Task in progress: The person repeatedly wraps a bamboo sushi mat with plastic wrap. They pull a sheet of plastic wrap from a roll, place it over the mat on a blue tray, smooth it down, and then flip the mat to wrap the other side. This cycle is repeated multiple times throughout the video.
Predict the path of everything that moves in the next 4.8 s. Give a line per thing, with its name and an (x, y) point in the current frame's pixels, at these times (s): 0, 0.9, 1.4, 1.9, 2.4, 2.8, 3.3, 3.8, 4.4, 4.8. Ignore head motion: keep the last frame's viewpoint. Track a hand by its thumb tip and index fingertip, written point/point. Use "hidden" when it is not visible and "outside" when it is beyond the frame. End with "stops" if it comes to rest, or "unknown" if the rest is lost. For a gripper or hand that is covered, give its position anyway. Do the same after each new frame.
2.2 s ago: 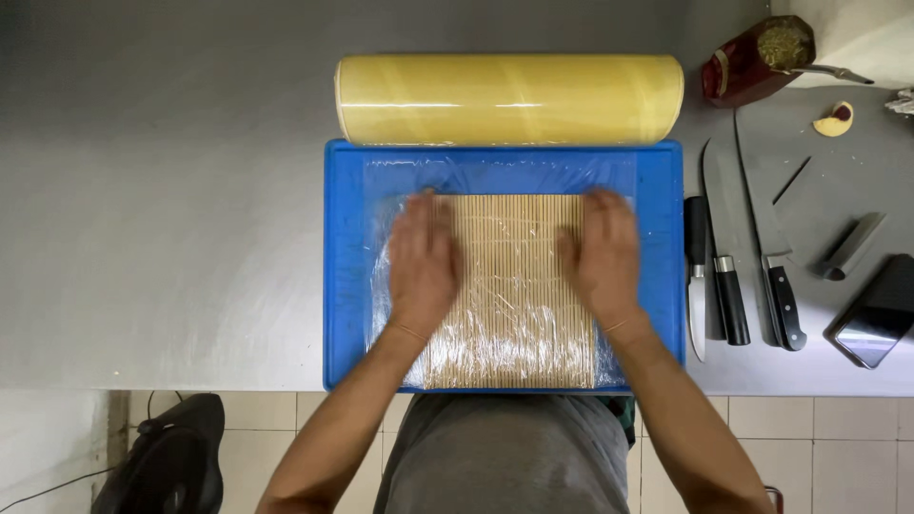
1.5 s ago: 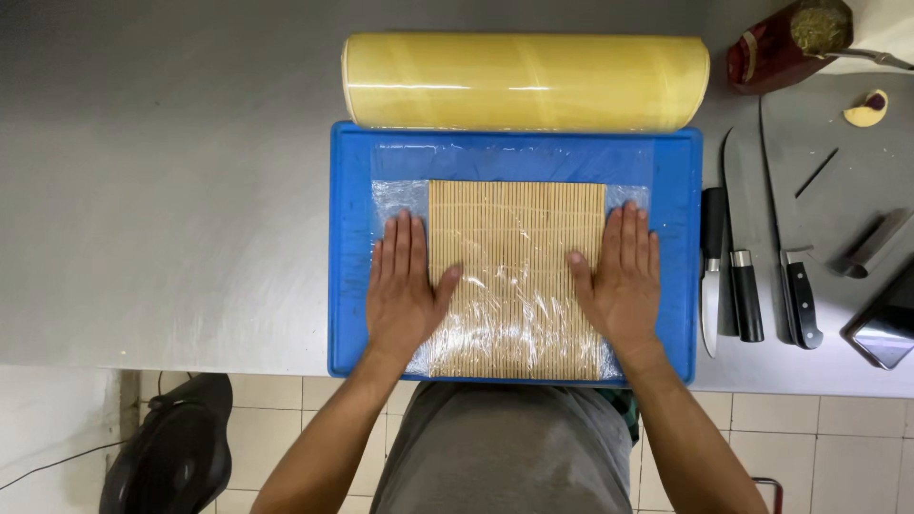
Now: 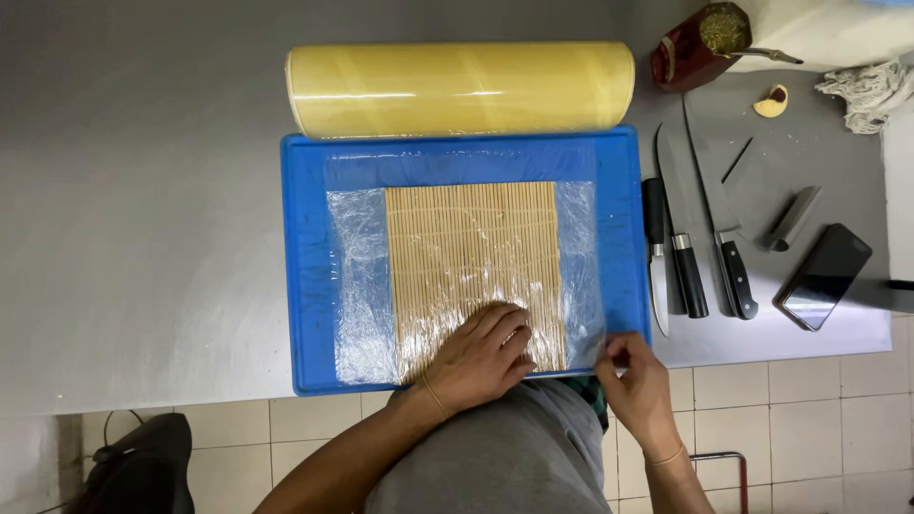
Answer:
plastic-wrapped bamboo sushi mat: (476, 280) (486, 289) (512, 201) (494, 117) (489, 194) (505, 303) (512, 428) (519, 454) (514, 456) (517, 448)
left hand: (535, 363)/(529, 333) (436, 383)/(444, 356) (391, 232)/(399, 202) (379, 179)/(379, 164) (376, 191)/(389, 195) (382, 275)/(394, 269) (385, 383)/(398, 371) (385, 409)/(401, 395) (381, 409)/(400, 399) (364, 407)/(381, 396)
right hand: (604, 361)/(606, 357) (617, 362)/(597, 356) (685, 189)/(692, 176) (570, 168)/(571, 159) (571, 192)/(563, 191) (584, 287)/(568, 259) (588, 390)/(571, 353) (588, 412)/(576, 377) (588, 420)/(577, 382) (591, 408)/(578, 373)

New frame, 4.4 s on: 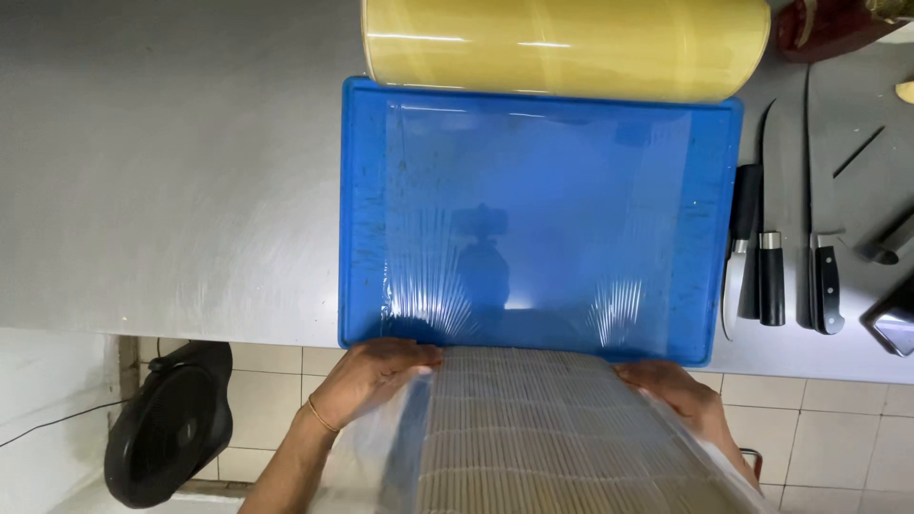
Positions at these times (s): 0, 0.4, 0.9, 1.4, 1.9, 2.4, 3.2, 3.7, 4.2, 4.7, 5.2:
plastic-wrapped bamboo sushi mat: (554, 435) (558, 429) (544, 251) (536, 246) stops
left hand: (422, 369)/(441, 361) (406, 365)/(423, 356) (397, 330)/(400, 331) (414, 258)/(394, 238) (418, 173)/(415, 120) (565, 224)/(534, 169) (471, 284)/(426, 227) (433, 325)/(405, 279) (530, 322)/(524, 298) (576, 351)/(576, 302) (579, 356)/(585, 294)
right hand: (633, 410)/(626, 369) (638, 398)/(628, 360) (646, 332)/(648, 332) (658, 270)/(679, 253) (649, 195)/(687, 159) (547, 211)/(584, 161) (603, 270)/(650, 224) (657, 347)/(668, 321) (667, 339)/(667, 343) (657, 343)/(660, 342) (650, 350)/(639, 338)

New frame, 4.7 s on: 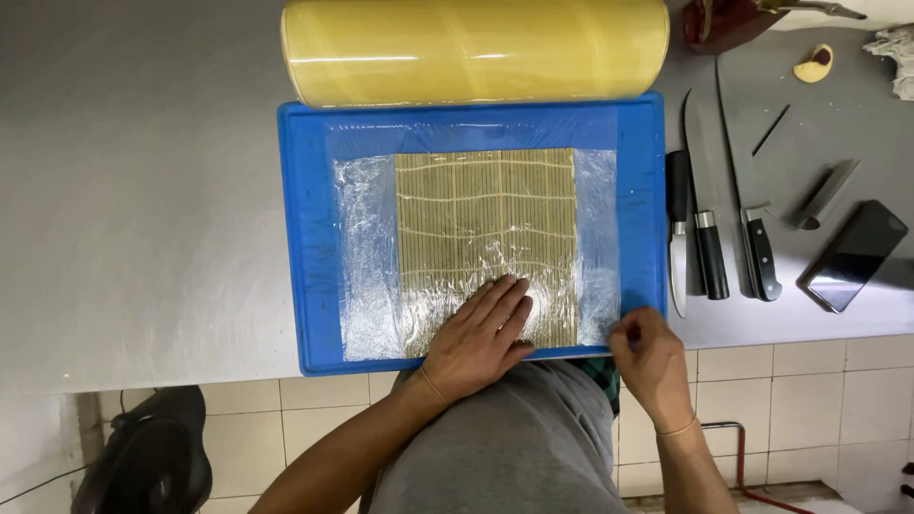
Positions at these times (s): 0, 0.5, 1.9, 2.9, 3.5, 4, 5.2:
plastic-wrapped bamboo sushi mat: (487, 251) (487, 251) (507, 69) (525, 380) (531, 443) (503, 379) (493, 253)
yellow roll of plastic wrap: (474, 50) (474, 50) (474, 50) (484, 55) (486, 67) (485, 55) (485, 55)
left hand: (539, 347)/(533, 299) (543, 352)/(541, 290) (389, 136)/(382, 114) (392, 325)/(406, 317) (390, 387)/(408, 375) (360, 388)/(372, 368) (374, 199)/(347, 146)
right hand: (617, 330)/(620, 329) (610, 338)/(598, 327) (591, 126)/(592, 121) (585, 302)/(580, 296) (605, 392)/(588, 356) (615, 372)/(600, 350) (601, 192)/(616, 176)

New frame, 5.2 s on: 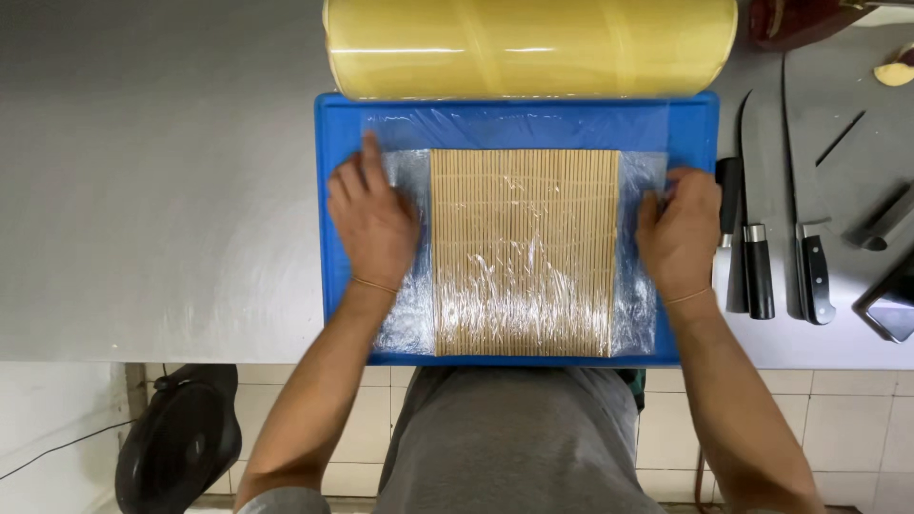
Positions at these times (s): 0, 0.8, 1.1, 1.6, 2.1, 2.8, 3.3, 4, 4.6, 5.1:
plastic-wrapped bamboo sushi mat: (524, 253) (524, 253) (524, 253) (524, 253) (524, 253) (536, 265) (566, 74) (543, 145) (548, 406) (546, 456)
yellow roll of plastic wrap: (530, 43) (530, 43) (530, 43) (530, 43) (530, 43) (530, 43) (530, 43) (530, 48) (531, 52) (533, 74)
left hand: (406, 192)/(383, 139) (468, 274)/(419, 221) (443, 335)/(407, 283) (488, 328)/(478, 308) (565, 349)/(559, 325) (436, 361)/(454, 341) (375, 75)/outside (413, 158)/(420, 158) (415, 339)/(431, 326) (411, 394)/(432, 380)
right hand: (641, 196)/(659, 181) (583, 270)/(626, 222) (604, 342)/(633, 297) (649, 344)/(652, 351) (637, 360)/(625, 339) (688, 358)/(694, 356) (710, 88)/(738, 72) (640, 162)/(631, 160) (624, 364)/(608, 316) (626, 402)/(611, 375)

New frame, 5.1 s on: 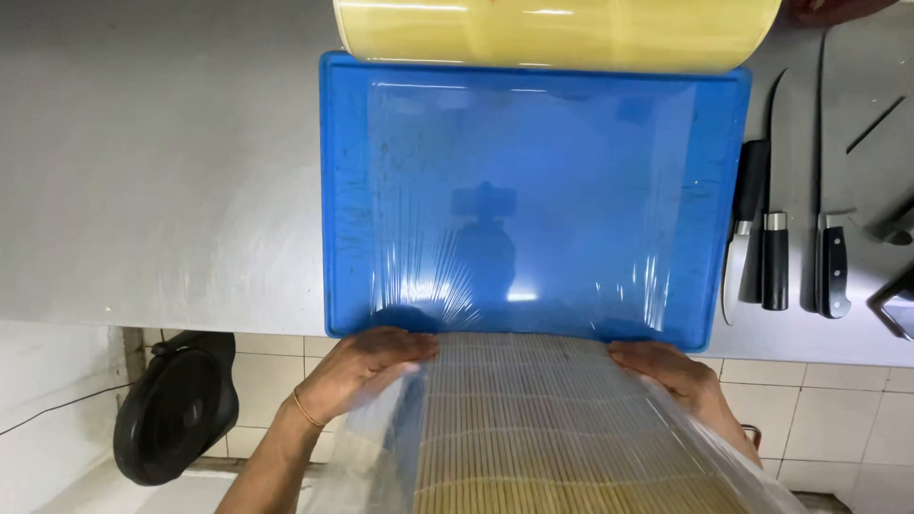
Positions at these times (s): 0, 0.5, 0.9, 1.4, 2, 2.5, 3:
plastic-wrapped bamboo sushi mat: (550, 431) (555, 429) (539, 370) (533, 232) stops
yellow roll of plastic wrap: (557, 21) outside stops
left hand: (413, 365)/(434, 352) (398, 358)/(418, 348) (382, 343)/(390, 335) (390, 302)/(386, 305) (406, 150)/(382, 86) (553, 195)/(522, 136) (480, 200)/(431, 145)
right hand: (632, 381)/(618, 353) (637, 384)/(626, 350) (671, 379)/(659, 352) (656, 313)/(669, 304) (671, 175)/(686, 162) (538, 191)/(572, 135) (598, 215)/(652, 169)

